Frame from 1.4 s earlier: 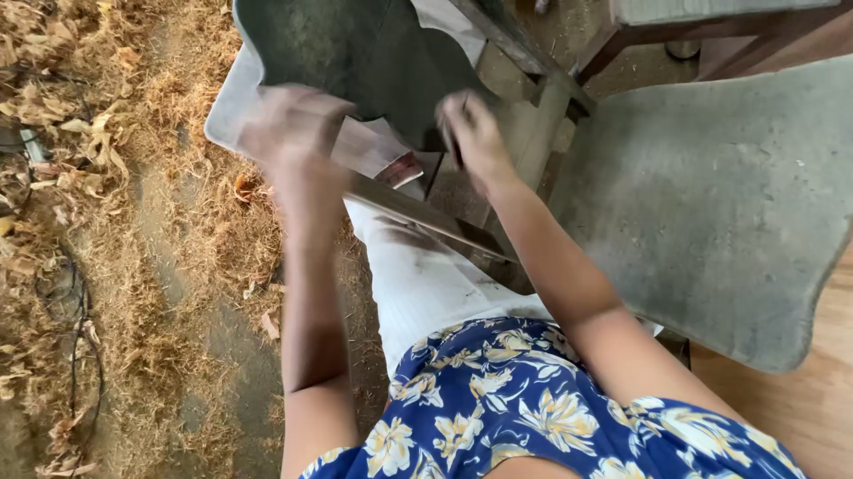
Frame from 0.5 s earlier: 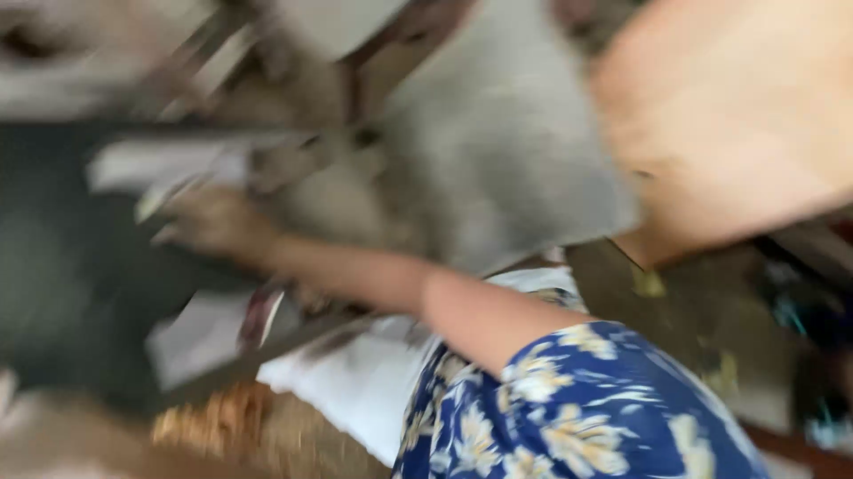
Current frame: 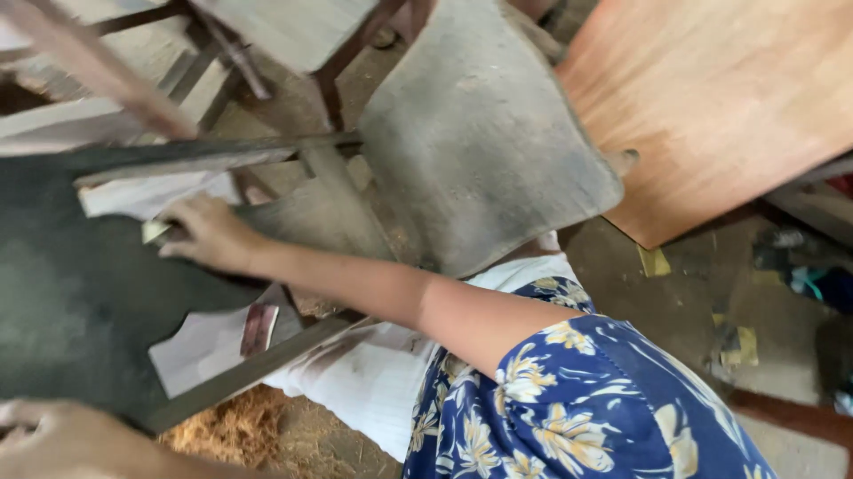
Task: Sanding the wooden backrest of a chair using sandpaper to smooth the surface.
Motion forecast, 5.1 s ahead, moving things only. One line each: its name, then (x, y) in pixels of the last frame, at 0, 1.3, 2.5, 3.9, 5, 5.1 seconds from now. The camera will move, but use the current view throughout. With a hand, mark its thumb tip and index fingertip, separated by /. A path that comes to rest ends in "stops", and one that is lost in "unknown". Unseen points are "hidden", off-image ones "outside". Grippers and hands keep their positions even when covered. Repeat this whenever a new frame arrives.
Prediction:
folded reddish-brown sandpaper: (157, 232) (95, 212) hidden (129, 315) (127, 300) (87, 256)
left hand: outside/(42, 435) outside/(18, 431) outside/(28, 432) outside/(27, 428) outside/(37, 427) outside/(30, 426)
right hand: (163, 249)/(161, 219) (107, 228)/(92, 198) (58, 232)/(42, 226) (113, 293)/(81, 294) (119, 282)/(95, 277) (93, 256)/(70, 248)

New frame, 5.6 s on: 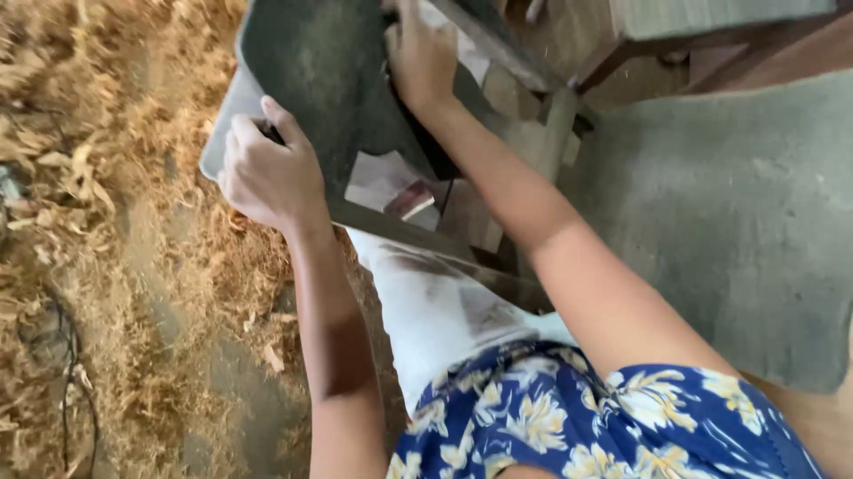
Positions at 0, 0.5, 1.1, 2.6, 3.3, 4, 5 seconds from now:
folded reddish-brown sandpaper: (392, 24) (413, 18) (379, 122) (410, 5) (547, 248) (605, 283) (596, 274)
left hand: (262, 107)/(272, 140) (262, 104)/(272, 138) (260, 111)/(269, 145) (262, 108)/(271, 140) (318, 110)/(271, 85) (513, 164)/(478, 117) (496, 224)/(577, 219)
right hand: (396, 42)/(394, 13) (416, 18)/outside (383, 107)/(377, 91) (413, 11)/outside (559, 218)/(561, 209) (615, 264)/(616, 255) (603, 272)/(616, 247)

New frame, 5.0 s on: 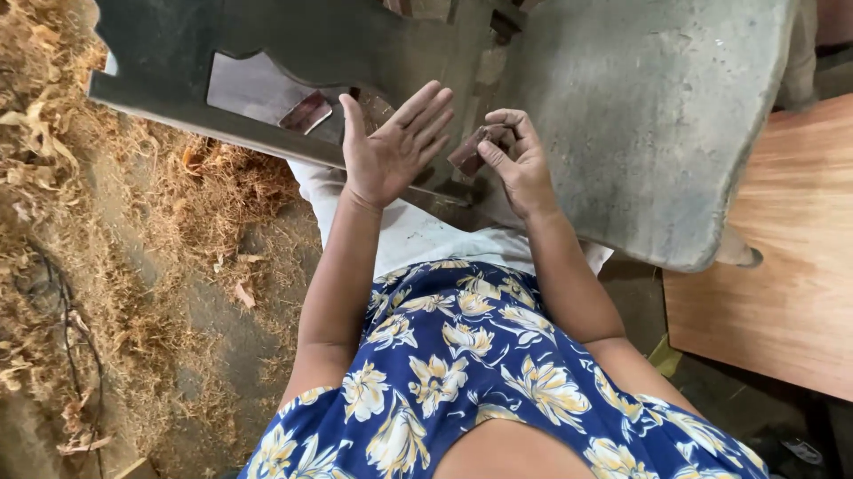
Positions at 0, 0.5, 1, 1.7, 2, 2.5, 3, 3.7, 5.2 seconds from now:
folded reddish-brown sandpaper: (473, 150) (461, 170) (468, 170) (332, 71) (322, 63) (304, 61) (316, 54) outside outside
left hand: (341, 95)/(436, 86) (442, 172)/(440, 147) (437, 173)/(443, 160) (55, 35)/(65, 40) outside outside outside/(8, 5) outside (6, 50)/(13, 0)
right hand: (479, 146)/(491, 119) (476, 180)/(483, 147) (483, 178)/(492, 181) (338, 72)/(350, 72) (312, 49)/(332, 65) (292, 51)/(301, 49) (301, 45)/(320, 53) outside outside

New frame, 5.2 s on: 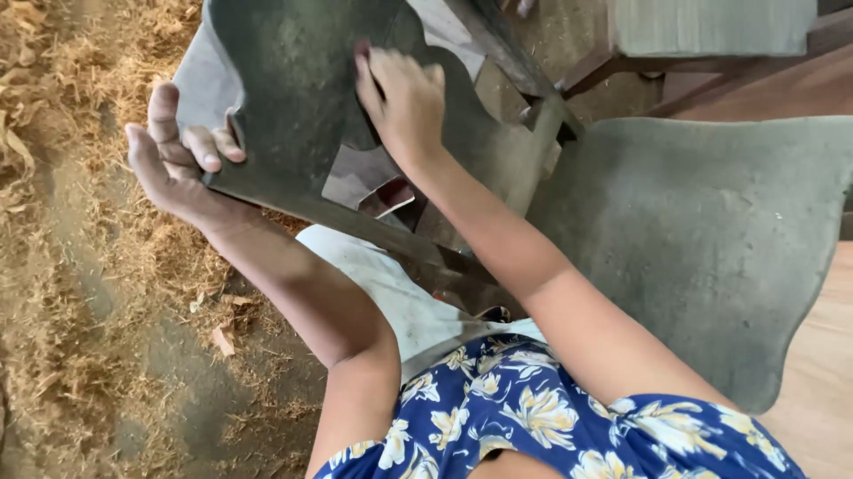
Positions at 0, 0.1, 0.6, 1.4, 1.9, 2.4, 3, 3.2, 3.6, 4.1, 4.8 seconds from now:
folded reddish-brown sandpaper: (363, 56) (388, 134) (404, 180) hidden hidden hidden hidden hidden hidden hidden hidden
left hand: (135, 133)/(169, 89) (134, 133)/(165, 92) (145, 148)/(173, 99) (146, 132)/(178, 85) (151, 133)/(182, 85) (151, 138)/(180, 91) (156, 136)/(187, 89) (166, 138)/(199, 91) (136, 154)/(182, 97) (139, 157)/(163, 116) (137, 145)/(159, 103)
right hand: (366, 71)/(372, 79) (390, 137)/(391, 133) (407, 179)/(412, 205) (409, 58)/(424, 81) (404, 102)/(426, 106) (408, 98)/(427, 117) (423, 104)/(439, 130) (427, 51)/(442, 84) (411, 104)/(430, 123) (387, 93)/(412, 119) (379, 37)/(407, 66)

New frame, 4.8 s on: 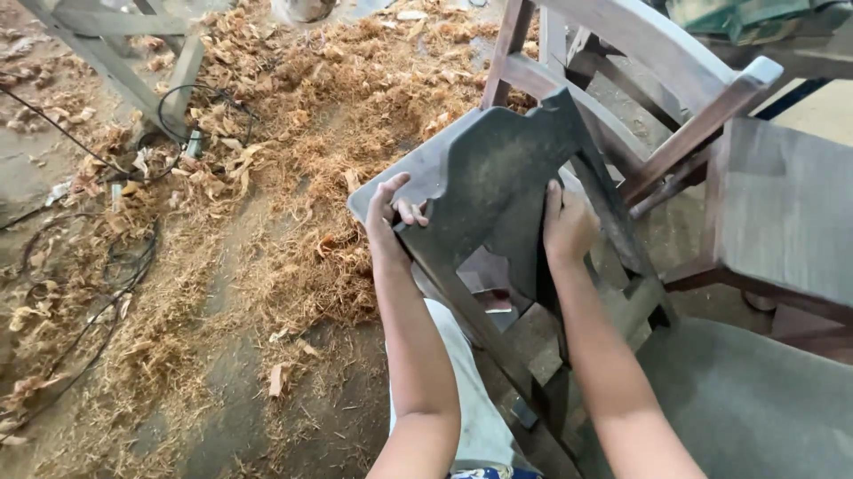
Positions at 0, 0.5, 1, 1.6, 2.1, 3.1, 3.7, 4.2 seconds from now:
right hand: (548, 191)/(557, 216) (543, 204)/(549, 229) (546, 202)/(549, 230) (534, 218)/(542, 243) (532, 222)/(541, 246) (531, 205)/(538, 226) (553, 233)/(558, 250) (558, 223)/(563, 248)

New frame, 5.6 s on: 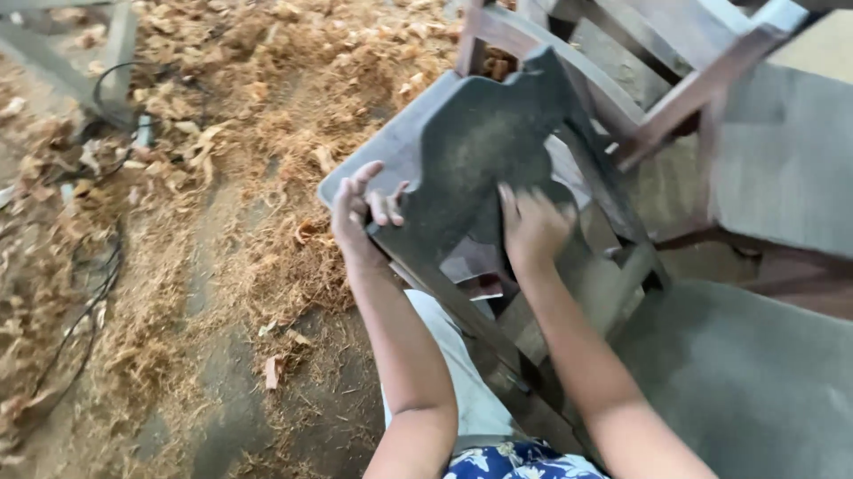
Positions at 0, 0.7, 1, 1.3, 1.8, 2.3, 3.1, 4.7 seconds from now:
folded reddish-brown sandpaper: hidden hidden hidden hidden hidden hidden (591, 341) (602, 420)
left hand: (343, 186)/(375, 163) (333, 176)/(368, 158) (329, 179)/(367, 160) (326, 184)/(363, 163) (324, 183)/(363, 162) (333, 176)/(377, 160) (447, 193)/(452, 177) (499, 369)/(489, 357)
right hand: (501, 194)/(515, 203) (497, 178)/(508, 199) (513, 197)/(522, 216) (519, 214)/(528, 231) (520, 185)/(526, 203) (548, 161)/(553, 164) (603, 320)/(599, 334) (612, 402)/(597, 419)

